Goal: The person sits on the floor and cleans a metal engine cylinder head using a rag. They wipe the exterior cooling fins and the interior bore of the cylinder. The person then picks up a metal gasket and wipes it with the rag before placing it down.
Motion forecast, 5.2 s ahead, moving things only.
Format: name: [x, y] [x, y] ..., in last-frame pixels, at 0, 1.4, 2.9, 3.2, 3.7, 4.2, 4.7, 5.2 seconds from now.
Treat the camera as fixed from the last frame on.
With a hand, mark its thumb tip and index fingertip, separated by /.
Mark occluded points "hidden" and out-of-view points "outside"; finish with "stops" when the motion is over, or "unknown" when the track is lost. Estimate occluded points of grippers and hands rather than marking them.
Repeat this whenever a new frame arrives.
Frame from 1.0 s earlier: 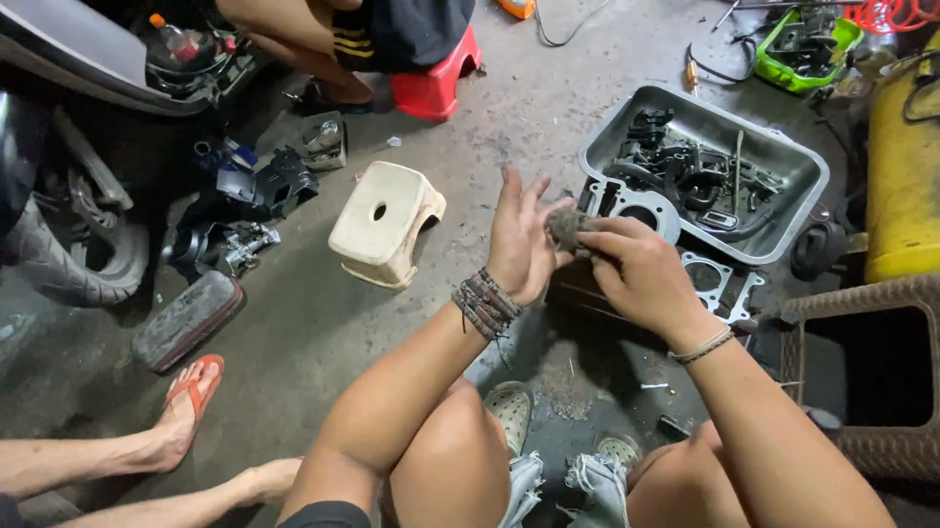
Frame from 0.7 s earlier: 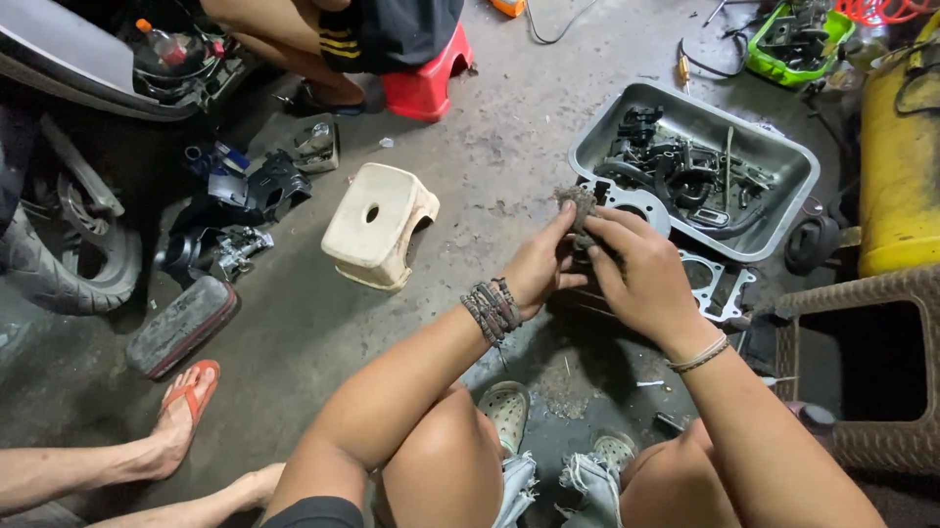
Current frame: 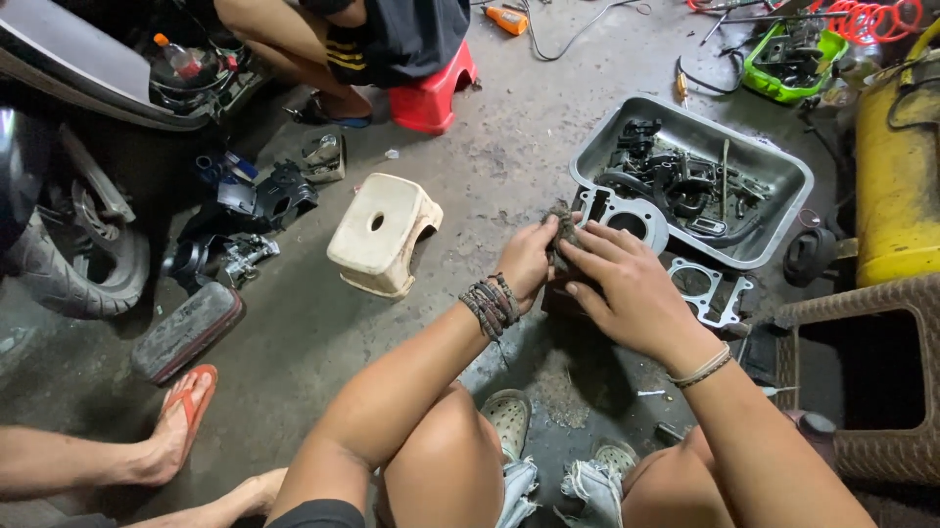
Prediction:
dirty gray-brown rag: [562, 232] [599, 246] [599, 256] [603, 258] [589, 263] [584, 295] [587, 290] [556, 243]
left hand: [559, 209]/[570, 225] [600, 253]/[594, 232] [587, 237]/[582, 243] [590, 239]/[584, 243] [556, 208]/[549, 209] [583, 232]/[593, 192] [604, 270]/[609, 196] [523, 186]/[568, 190]
right hand: [568, 290]/[561, 250] [602, 272]/[602, 225] [599, 281]/[595, 238] [601, 285]/[597, 240] [602, 284]/[599, 249] [584, 303]/[573, 276] [589, 298]/[571, 287] [568, 284]/[557, 255]

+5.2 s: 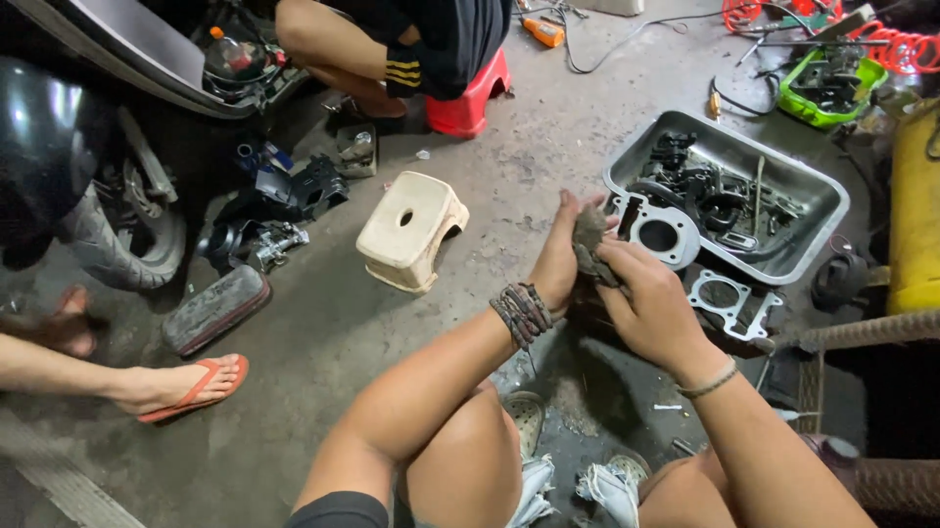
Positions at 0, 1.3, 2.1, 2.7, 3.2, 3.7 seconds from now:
dirty gray-brown rag: [590, 241] [608, 259] [600, 238] [616, 232] [616, 244] [629, 231]
left hand: [562, 184]/[603, 193] [590, 203]/[626, 215] [564, 197]/[614, 216] [543, 175]/[588, 184] [600, 200]/[639, 233] [557, 179]/[636, 196]
right hand: [599, 281]/[590, 252] [614, 290]/[612, 260] [622, 276]/[603, 252] [642, 269]/[625, 247] [649, 278]/[620, 237] [663, 266]/[633, 236]

